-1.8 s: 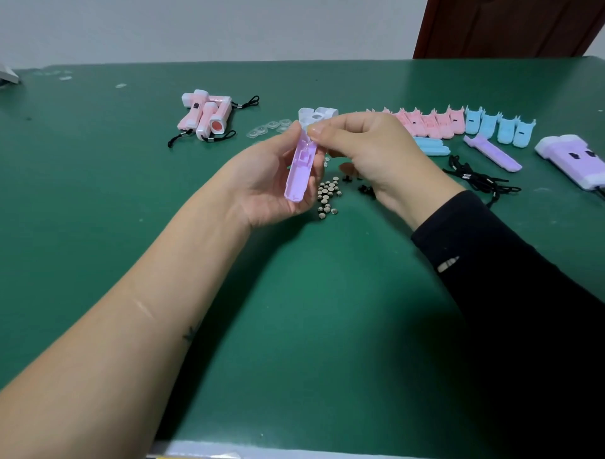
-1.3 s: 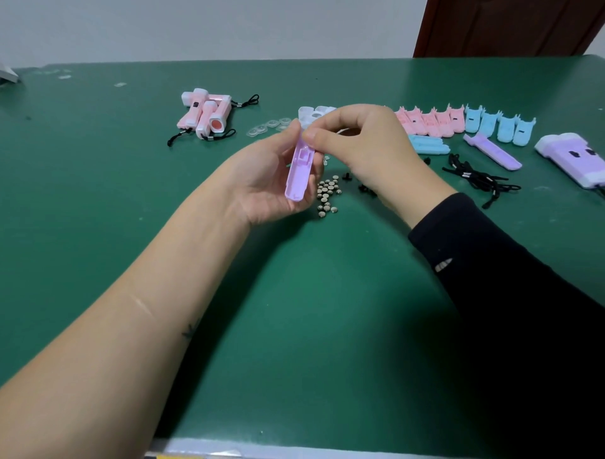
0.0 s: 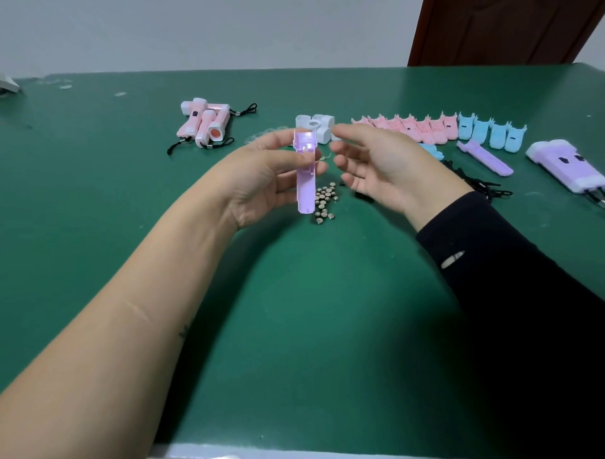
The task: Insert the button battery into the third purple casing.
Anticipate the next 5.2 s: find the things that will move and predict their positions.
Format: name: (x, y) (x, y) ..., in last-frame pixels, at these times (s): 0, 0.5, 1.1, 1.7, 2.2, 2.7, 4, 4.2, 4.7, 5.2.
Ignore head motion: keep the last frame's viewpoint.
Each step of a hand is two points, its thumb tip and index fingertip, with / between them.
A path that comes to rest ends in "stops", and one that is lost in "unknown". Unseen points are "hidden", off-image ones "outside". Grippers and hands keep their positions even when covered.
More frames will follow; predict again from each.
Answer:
purple casing half with battery slot: (305, 172) (299, 166) (305, 151) (328, 155) (332, 151) (334, 151) (322, 144) (326, 148) (327, 138) (322, 133)
silver button battery: hidden hidden hidden hidden hidden hidden (320, 148) (323, 154) (342, 172) (359, 187)
left hand: (316, 159)/(318, 138) (296, 155)/(288, 138) (295, 155)/(290, 150) (335, 167)/(340, 156) (335, 164)/(342, 153) (330, 170)/(345, 151) (318, 163)/(326, 146) (323, 169)/(333, 152) (312, 156)/(329, 136) (309, 154)/(324, 130)
right hand: (333, 130)/(334, 135) (326, 211)/(328, 205) (327, 204)/(331, 210) (339, 144)/(335, 149) (332, 149)/(331, 152) (336, 151)/(332, 154) (355, 143)/(342, 131) (335, 159)/(321, 152) (343, 149)/(331, 140) (344, 185)/(328, 166)

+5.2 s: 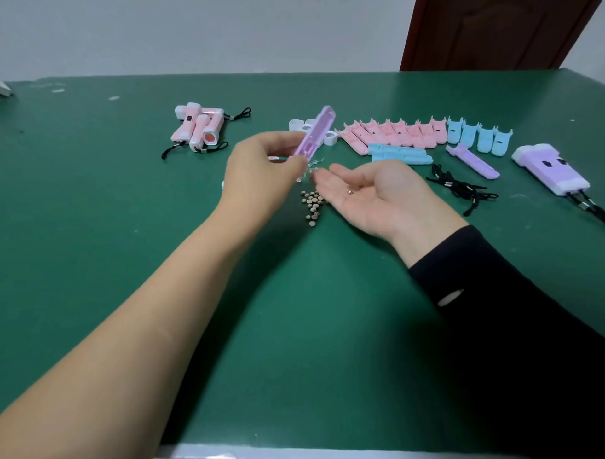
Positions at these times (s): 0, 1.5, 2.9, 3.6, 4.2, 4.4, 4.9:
purple casing half with battery slot: (313, 139) (322, 145) (338, 142) (328, 140) (331, 149) (330, 147) (303, 137)
silver button battery: (350, 191) (329, 146) hidden hidden hidden hidden (302, 142)
left hand: (300, 159)/(315, 136) (320, 164)/(329, 151) (333, 163)/(342, 147) (327, 159)/(335, 144) (332, 164)/(340, 150) (330, 164)/(338, 150) (303, 156)/(309, 144)
right hand: (336, 189)/(319, 170) (333, 149)/(330, 146) (331, 150)/(331, 140) (335, 145)/(329, 143) (335, 145)/(334, 154) (331, 146)/(329, 153) (334, 190)/(332, 193)

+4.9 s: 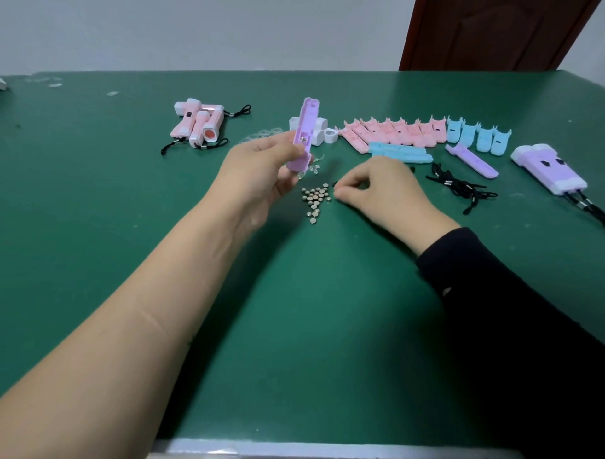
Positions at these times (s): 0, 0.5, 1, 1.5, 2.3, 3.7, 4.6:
purple casing half with battery slot: (304, 134) (309, 144) (320, 150) (328, 149) (332, 150) (313, 146) (329, 151)
silver button battery: (303, 139) (308, 150) (318, 155) (328, 154) hidden (312, 149) (328, 155)
silver button battery: hidden hidden hidden (342, 137) hidden (312, 146) (328, 152)
left hand: (305, 153)/(311, 141) (308, 161)/(313, 149) (316, 166)/(323, 152) (325, 166)/(334, 155) (333, 167)/(340, 154) (312, 162)/(317, 152) (327, 169)/(334, 157)
right hand: (335, 188)/(333, 190) (330, 181)/(334, 185) (349, 147)/(346, 142) (346, 136)/(343, 137) (335, 142)/(331, 147) (334, 181)/(334, 182) (361, 140)/(358, 135)

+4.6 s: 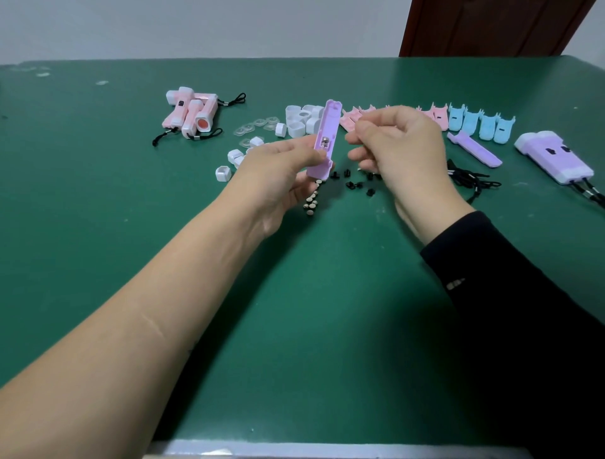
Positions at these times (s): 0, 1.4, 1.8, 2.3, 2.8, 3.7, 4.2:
purple casing half with battery slot: (326, 139) (330, 151) (332, 151) (329, 152) (331, 154) (338, 136) (348, 127)
left hand: (324, 158)/(332, 146) (334, 162)/(341, 152) (334, 160)/(343, 151) (331, 161)/(341, 152) (330, 162)/(340, 152) (333, 157)/(317, 143) (338, 161)/(331, 145)
right hand: (360, 127)/(357, 122) (336, 134)/(334, 137) (333, 140)/(335, 139) (331, 142)/(346, 140) (330, 145)/(347, 139) (332, 147)/(323, 151) (333, 145)/(327, 151)

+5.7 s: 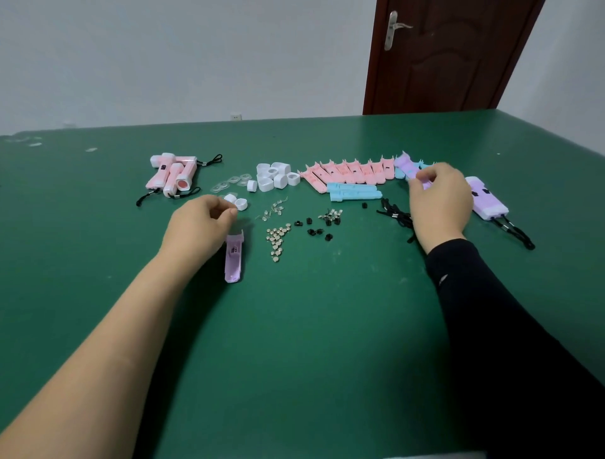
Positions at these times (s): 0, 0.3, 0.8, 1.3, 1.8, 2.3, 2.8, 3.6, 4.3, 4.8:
purple casing half with switch hole: (412, 170) (300, 156) (244, 202) (246, 208) (261, 210) (268, 209) (268, 207) (269, 205) (267, 204) (270, 208)
small black switch button: hidden hidden hidden (327, 219) (282, 191) (283, 193) (274, 199) (275, 197) (268, 197) (272, 201)
left hand: (231, 207)/(234, 210) (251, 174)/(260, 170) (235, 173)/(251, 173) (244, 176)/(271, 186) (255, 180)/(284, 182) (264, 181)/(285, 179) (260, 180)/(283, 177) (265, 177)/(281, 169) (265, 176)/(286, 176) (265, 179)/(283, 176)
right hand: (423, 178)/(420, 176) (305, 173)/(312, 175) (299, 215)/(318, 207) (328, 214)/(334, 223) (283, 194)/(277, 192) (288, 190)/(284, 187) (279, 198)/(275, 195) (278, 194)/(275, 191) (277, 196)/(271, 186) (280, 194)/(273, 190)

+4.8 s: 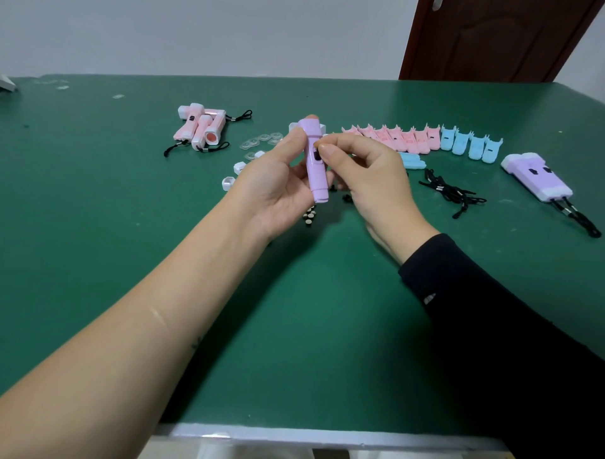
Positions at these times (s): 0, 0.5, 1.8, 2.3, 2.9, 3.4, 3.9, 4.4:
purple casing half with battery slot: (268, 229) (268, 229) (268, 229) (268, 229) (263, 214) (302, 160) (305, 163) (287, 170)
purple casing half with switch hole: (316, 161) (317, 162) (327, 162) (354, 149) (412, 178) (423, 195) (423, 195) hidden
small black switch button: (318, 154) (320, 157) (327, 158) (351, 143) hidden hidden (418, 197) hidden
left hand: (308, 132)/(326, 132) (308, 133)/(327, 132) (327, 147)/(333, 128) (301, 127)/(309, 130) (270, 202)/(252, 226) (306, 158)/(311, 157) (308, 162)/(309, 157) (295, 159)/(303, 160)
right hand: (323, 149)/(316, 144) (321, 151)/(329, 141) (334, 139)/(320, 143) (361, 125)/(351, 133) (409, 177)/(420, 167) (330, 158)/(329, 164) (304, 178)/(306, 192) (393, 172)/(374, 165)

